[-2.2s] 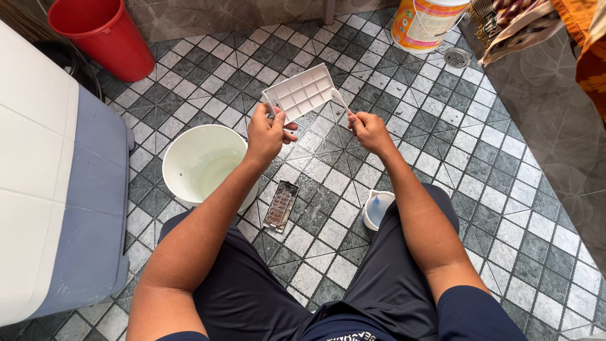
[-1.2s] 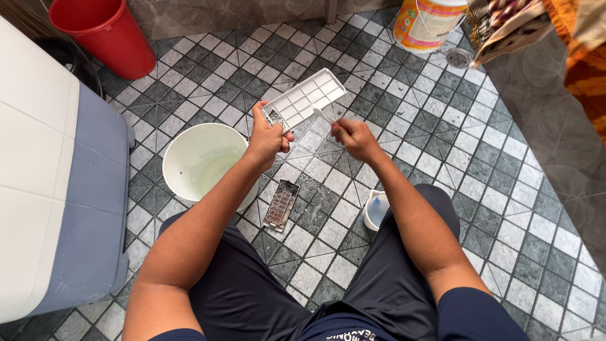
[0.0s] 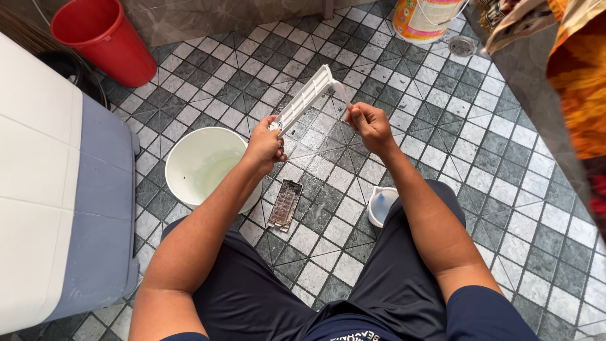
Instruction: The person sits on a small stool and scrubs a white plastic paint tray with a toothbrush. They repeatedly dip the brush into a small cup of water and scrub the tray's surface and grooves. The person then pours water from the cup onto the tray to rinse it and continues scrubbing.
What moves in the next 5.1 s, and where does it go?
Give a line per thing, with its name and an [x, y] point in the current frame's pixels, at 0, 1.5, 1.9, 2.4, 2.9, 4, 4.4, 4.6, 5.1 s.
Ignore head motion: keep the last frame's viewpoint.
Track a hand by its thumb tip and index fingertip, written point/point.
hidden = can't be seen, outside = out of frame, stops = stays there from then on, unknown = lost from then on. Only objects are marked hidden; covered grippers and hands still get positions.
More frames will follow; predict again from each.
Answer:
white plastic ribbed tray: [302, 99] [315, 116] [309, 109] [302, 103] [307, 98] [312, 97] [312, 97] stops
white toothbrush: [347, 103] [339, 109] [337, 108] [336, 110] [321, 117] [338, 103] [344, 100] [315, 127] [329, 111]
left hand: [281, 133]/[280, 118] [294, 151]/[310, 148] [291, 144]/[305, 141] [276, 125]/[272, 122] [294, 124]/[287, 120] [299, 125]/[294, 121] [296, 123]/[293, 122] stops
right hand: [354, 108]/[348, 122] [345, 112]/[341, 128] [344, 113]/[340, 128] [341, 114]/[337, 129] [329, 126]/[329, 142] [339, 112]/[335, 128] [344, 110]/[338, 123] [324, 129]/[323, 144] [335, 118]/[334, 131]

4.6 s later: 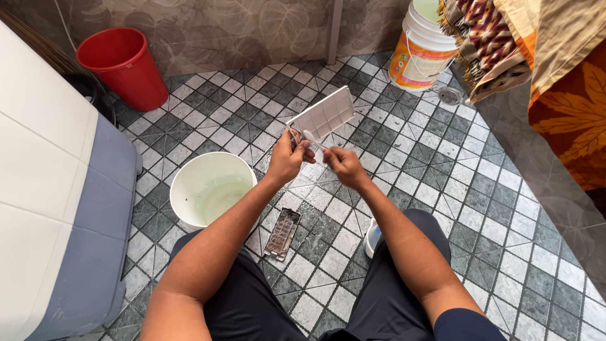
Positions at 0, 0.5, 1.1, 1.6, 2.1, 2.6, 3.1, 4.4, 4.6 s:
white plastic ribbed tray: [321, 117] [319, 116] [320, 119] [320, 123] [315, 125] [316, 156] [325, 176] [321, 180] [322, 183]
white toothbrush: [322, 148] [335, 134] [346, 127] [347, 129] [366, 127] [347, 154] [328, 180] [310, 199] [311, 201]
left hand: [306, 140]/[303, 140] [305, 139]/[300, 139] [304, 141]/[299, 141] [305, 144]/[302, 143] [303, 143]/[296, 143] [316, 162]/[314, 164] [321, 183]/[323, 187] [314, 193]/[314, 190] [314, 195]/[312, 192]
right hand: [330, 150]/[328, 163] [340, 140]/[338, 153] [352, 133]/[347, 147] [350, 134]/[346, 146] [369, 137]/[362, 147] [347, 162]/[342, 166] [327, 189]/[331, 189] [369, 197]/[370, 197] [361, 180]/[363, 183]

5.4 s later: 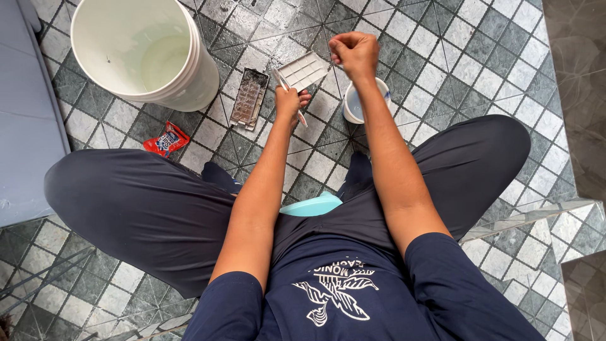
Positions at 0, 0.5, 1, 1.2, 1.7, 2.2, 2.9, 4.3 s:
white toothbrush: [291, 99] [290, 90] [287, 93] [287, 94] [280, 96] [273, 96] [277, 94] [282, 93]
right hand: [333, 41]/[333, 42] [356, 98]/[360, 96] [368, 71]/[370, 74] [333, 59]/[329, 62] [346, 53]/[344, 55] [360, 93]/[365, 93] [301, 67]/[297, 65] [306, 92]/[307, 79]

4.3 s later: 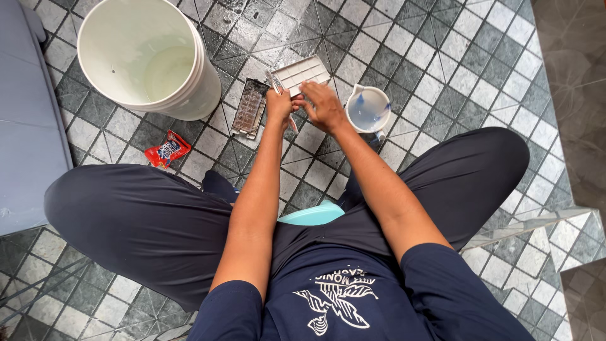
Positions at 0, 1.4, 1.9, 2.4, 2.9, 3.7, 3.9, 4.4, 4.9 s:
white plastic ribbed tray: [300, 75] [306, 79] [319, 73] [321, 74] [315, 78] [304, 75] [295, 74] stops
white toothbrush: [282, 101] [280, 111] [256, 138] [264, 138] [271, 138] stops
left hand: [287, 88]/[295, 89] [289, 89]/[285, 84] [275, 127]/[265, 124] [265, 133]/[257, 124] [268, 129]/[259, 125] [286, 83]/[285, 88] [286, 80]/[283, 85] [288, 80]/[285, 85] [289, 78]/[289, 82]
right hand: [304, 97]/[305, 84] [326, 80]/[323, 84] [337, 71]/[333, 74] [339, 73]/[336, 78] [333, 75]/[331, 77] [364, 72]/[363, 75] [369, 93]/[369, 87] [333, 58]/[335, 65] [302, 93]/[299, 73]

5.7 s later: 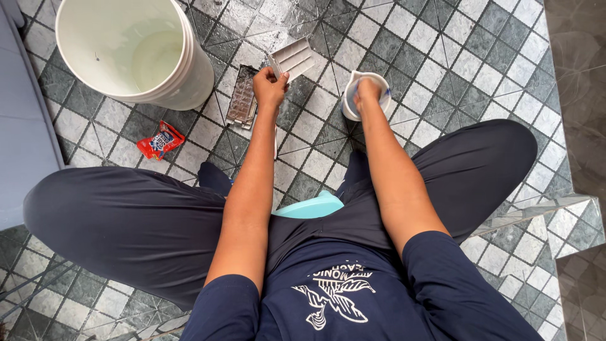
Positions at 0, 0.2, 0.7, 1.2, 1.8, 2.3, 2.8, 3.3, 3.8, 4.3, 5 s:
white plastic ribbed tray: [292, 61] [293, 62] [296, 63] [295, 63] [297, 60] [294, 58] [296, 60] [309, 62] [310, 52] [288, 59] [294, 54]
left hand: [288, 73]/[284, 75] [287, 71]/[283, 74] [288, 73]/[285, 76] [287, 72]/[284, 75] [285, 72]/[282, 74] [283, 71]/[280, 72] [286, 72]/[283, 73] [295, 80]/[299, 74] [295, 64]/[297, 68] [271, 62]/[277, 63] [273, 55]/[280, 61]
right hand: [362, 77]/[359, 77] [366, 84]/[365, 83] [317, 44]/[314, 34] [366, 74]/[361, 76] [349, 51]/[342, 50] [370, 61]/[368, 66] [371, 43]/[372, 55] [326, 49]/[321, 57] [316, 61]/[316, 56] [366, 74]/[363, 77] [286, 62]/[284, 52]

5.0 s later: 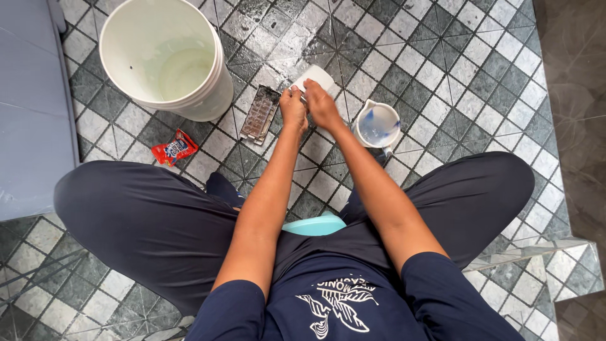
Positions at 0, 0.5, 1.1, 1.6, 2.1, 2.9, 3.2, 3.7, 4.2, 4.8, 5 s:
white plastic ribbed tray: [314, 82] [316, 89] [314, 76] [315, 77] [321, 90] [306, 84] [305, 83] [321, 75] [332, 73] [315, 79] [318, 81]
left hand: [295, 81]/[300, 87] [297, 84]/[304, 87] [286, 81]/[290, 84] [285, 85]/[295, 83] [297, 88]/[302, 88] [297, 85]/[297, 90] [300, 83]/[301, 93] [328, 101]/[321, 97] [318, 87]/[310, 94] [302, 91]/[303, 102] [304, 92]/[305, 103]
right hand: [307, 89]/[305, 80] [317, 88]/[319, 72] [387, 104]/[377, 108] [383, 75]/[381, 85] [336, 90]/[336, 79] [383, 108]/[374, 109] [389, 98]/[389, 104] [332, 84]/[328, 81] [339, 90]/[342, 83] [378, 111]/[375, 110] [378, 120]/[377, 119]

